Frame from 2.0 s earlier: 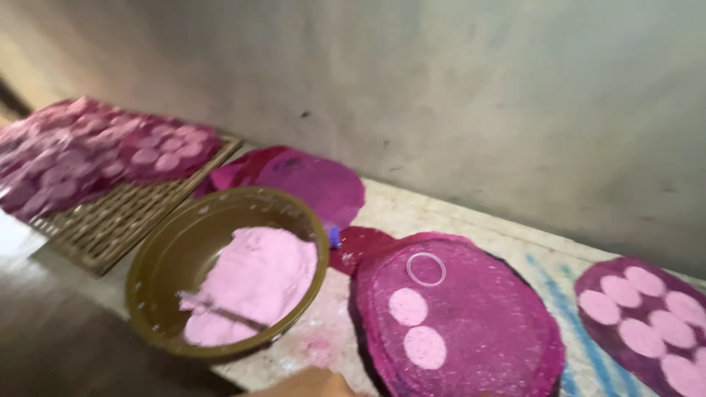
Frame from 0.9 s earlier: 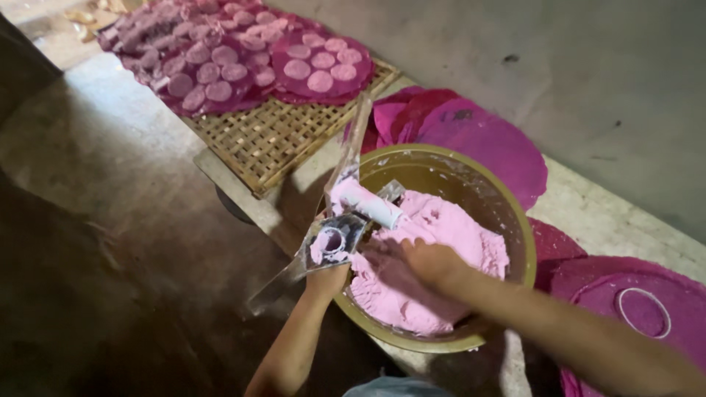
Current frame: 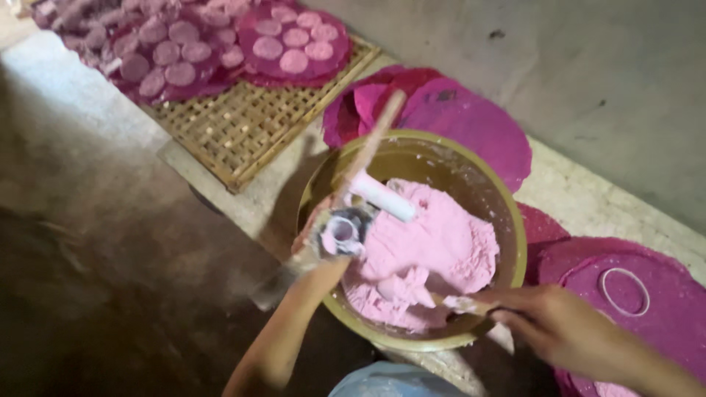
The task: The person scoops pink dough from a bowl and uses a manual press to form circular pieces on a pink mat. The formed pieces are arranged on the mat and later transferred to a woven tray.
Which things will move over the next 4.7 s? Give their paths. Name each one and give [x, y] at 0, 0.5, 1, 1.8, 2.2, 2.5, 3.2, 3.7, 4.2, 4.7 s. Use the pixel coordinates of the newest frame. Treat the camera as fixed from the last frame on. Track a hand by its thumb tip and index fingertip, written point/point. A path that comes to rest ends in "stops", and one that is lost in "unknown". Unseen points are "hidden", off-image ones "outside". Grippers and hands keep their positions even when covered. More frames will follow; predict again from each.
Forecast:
wooden dough press with brass nozzle: [346, 221] [398, 245] [392, 250] [372, 207] [383, 230] [390, 253] [376, 242] [378, 244] [369, 205] [355, 204]
thin wooden spatula stick: [447, 301] [446, 229] [437, 229] [427, 230] [449, 271] [458, 275] [438, 264] [423, 260] [400, 267] [445, 269]
left hand: [365, 234]/[347, 207] [404, 269]/[403, 245] [400, 262]/[413, 240] [382, 221]/[381, 182] [382, 227]/[370, 189] [392, 268]/[401, 248] [382, 247]/[380, 245] [385, 256]/[384, 226] [361, 213]/[342, 167] [353, 197]/[343, 168]
right hand: [493, 320]/[466, 301] [479, 245]/[454, 224] [444, 276]/[424, 254] [449, 262]/[437, 239] [464, 271]/[447, 269] [435, 288]/[424, 262] [468, 286]/[462, 271] [453, 283]/[442, 268] [418, 287]/[409, 263] [485, 290]/[454, 280]

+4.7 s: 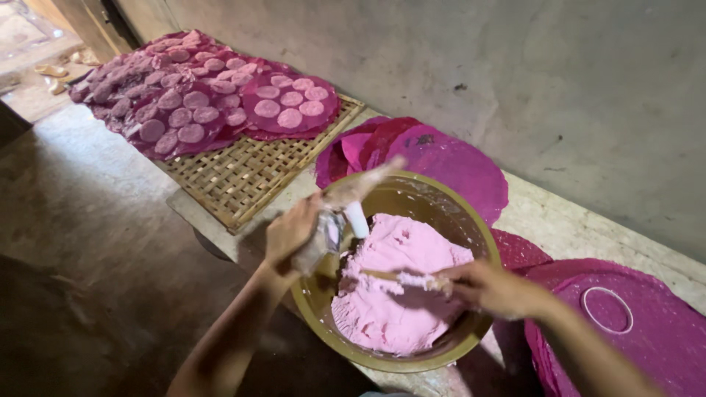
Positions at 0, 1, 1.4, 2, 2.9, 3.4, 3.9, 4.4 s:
wooden dough press with brass nozzle: [329, 226] outside outside outside outside outside [616, 348] [628, 349]
thin wooden spatula stick: [414, 280] [404, 306] stops
white plastic ring: [607, 310] [607, 310] [607, 310] [607, 310] [581, 368] [574, 370] stops
round pink mesh mat: [623, 333] [623, 333] [623, 333] outside [655, 371] stops
left hand: [326, 220]/[316, 195] outside/[514, 393] outside/[605, 394] [529, 326]/[517, 303] outside/[579, 390] [578, 294]/[639, 293] [516, 267]/[533, 270] [528, 272]/[543, 277]
right hand: [449, 295]/[422, 289] outside outside outside outside outside [667, 369]/outside [672, 369]/outside

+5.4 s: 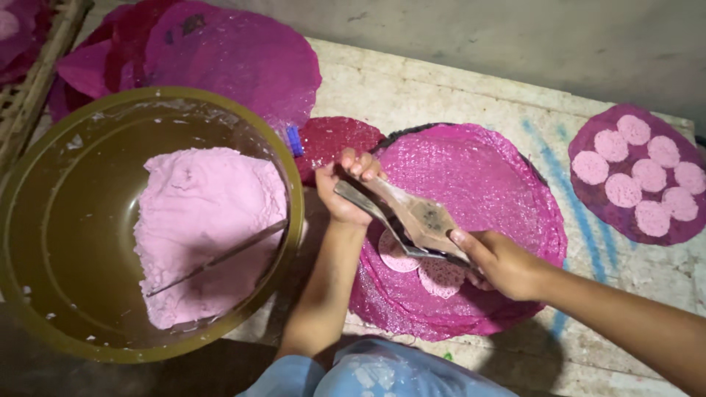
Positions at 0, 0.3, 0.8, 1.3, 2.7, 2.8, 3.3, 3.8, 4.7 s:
wooden dough press with brass nozzle: [419, 224] [421, 218] [549, 230] [543, 227] [396, 176] [403, 182] [415, 175] [425, 173] [554, 231]
white plastic ring: [400, 249] [400, 249] [404, 248] [404, 200] [401, 205] stops
left hand: [332, 163]/[346, 167] [327, 145]/[364, 143] [401, 277]/[403, 212] [417, 222]/[403, 158] [311, 127]/[330, 139] [318, 133]/[337, 146] [328, 127]/[348, 139] [355, 146]/[392, 161] [413, 229]/[391, 177]
right hand: [455, 232]/[458, 264] [464, 236]/[449, 244] [593, 278]/[539, 251] [583, 264]/[519, 252] [429, 184]/[437, 199] [436, 186]/[442, 209] [447, 175]/[453, 198] [461, 183]/[464, 204] [570, 270]/[528, 268]

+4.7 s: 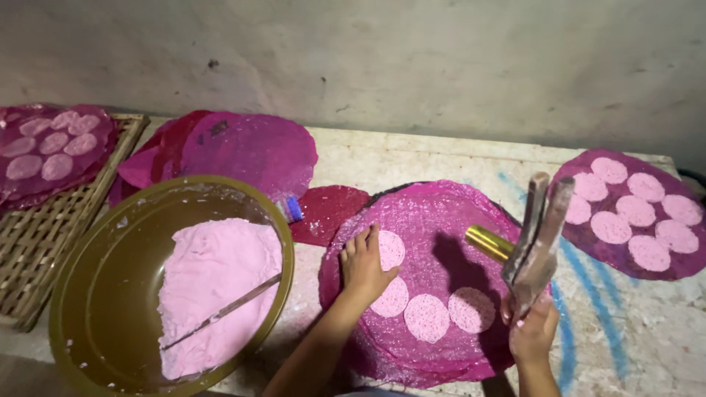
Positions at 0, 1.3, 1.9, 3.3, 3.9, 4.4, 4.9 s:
wooden dough press with brass nozzle: [529, 259] outside [127, 333] [66, 306] [71, 304] [64, 303] [60, 299]
thin wooden spatula stick: [221, 313] [221, 313] hidden [203, 315] hidden hidden [206, 305]
white plastic ring: [383, 250] [394, 209] stops
left hand: [398, 268]/[373, 223] outside [127, 383]/[154, 362] [87, 309]/[52, 298] [94, 308]/[57, 296] [86, 310]/[51, 296] [85, 299]/[48, 284]
right hand: [550, 295]/[514, 299] outside [154, 260]/[131, 246] [197, 320]/[179, 306] [124, 275]/[120, 272] [173, 304]/[186, 296] [194, 312]/[179, 312]

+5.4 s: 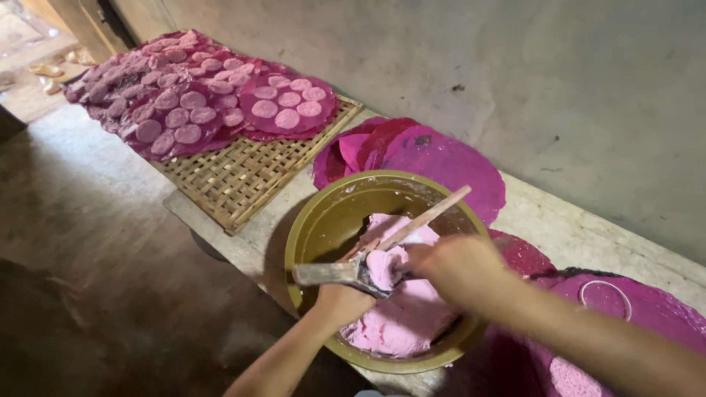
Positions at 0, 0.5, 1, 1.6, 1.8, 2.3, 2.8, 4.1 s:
wooden dough press with brass nozzle: [373, 268] [362, 261] [347, 259] [336, 249] [337, 239] [331, 227] [451, 304] outside
thin wooden spatula stick: [406, 266] hidden hidden [375, 239] [378, 279] [387, 297] hidden [378, 326]
round pink mesh mat: [623, 336] [623, 336] [623, 336] [623, 336] [623, 336] [623, 336] [623, 336] [606, 396]
left hand: [396, 284]/[390, 259] [374, 267]/[369, 232] [357, 271]/[352, 233] [352, 254]/[331, 225] [346, 247]/[330, 224] [343, 245]/[327, 218] [421, 349]/[453, 336] [527, 287]/[525, 283]
right hand: [445, 274]/[441, 270] [422, 280]/[410, 263] [426, 279]/[418, 262] [418, 267]/[397, 239] [403, 307]/[385, 275] [407, 317]/[391, 292] [521, 273]/[473, 228] outside

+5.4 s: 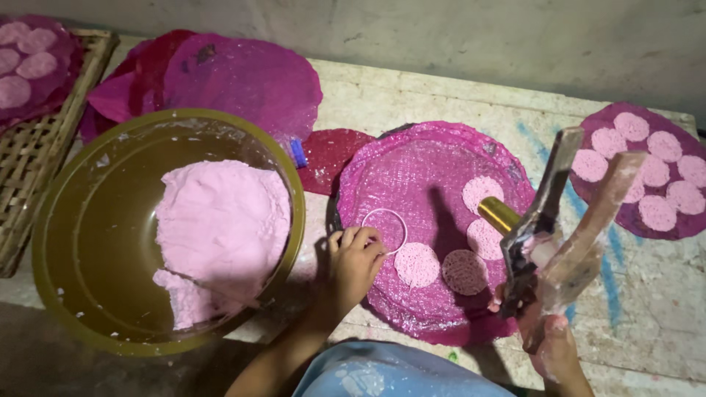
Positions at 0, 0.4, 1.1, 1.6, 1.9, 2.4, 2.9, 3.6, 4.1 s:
wooden dough press with brass nozzle: [546, 262] [436, 255] [382, 211] [398, 199] [382, 206] [395, 201] [406, 199] [485, 201] [547, 229]
left hand: [385, 257]/[384, 251] [351, 190]/[386, 165] [290, 163]/[305, 167] [315, 157]/[328, 161] [297, 155]/[313, 160] [314, 152]/[329, 157] [320, 167]/[356, 165] [372, 249]/[383, 223] [382, 236]/[396, 210]
right hand: [562, 323]/[523, 274] [495, 276]/[459, 279] [417, 216]/[424, 239] [430, 207]/[444, 223] [417, 216]/[421, 233] [431, 208]/[435, 226] [441, 210]/[437, 222] [520, 242]/[478, 244] [568, 276]/[520, 259]

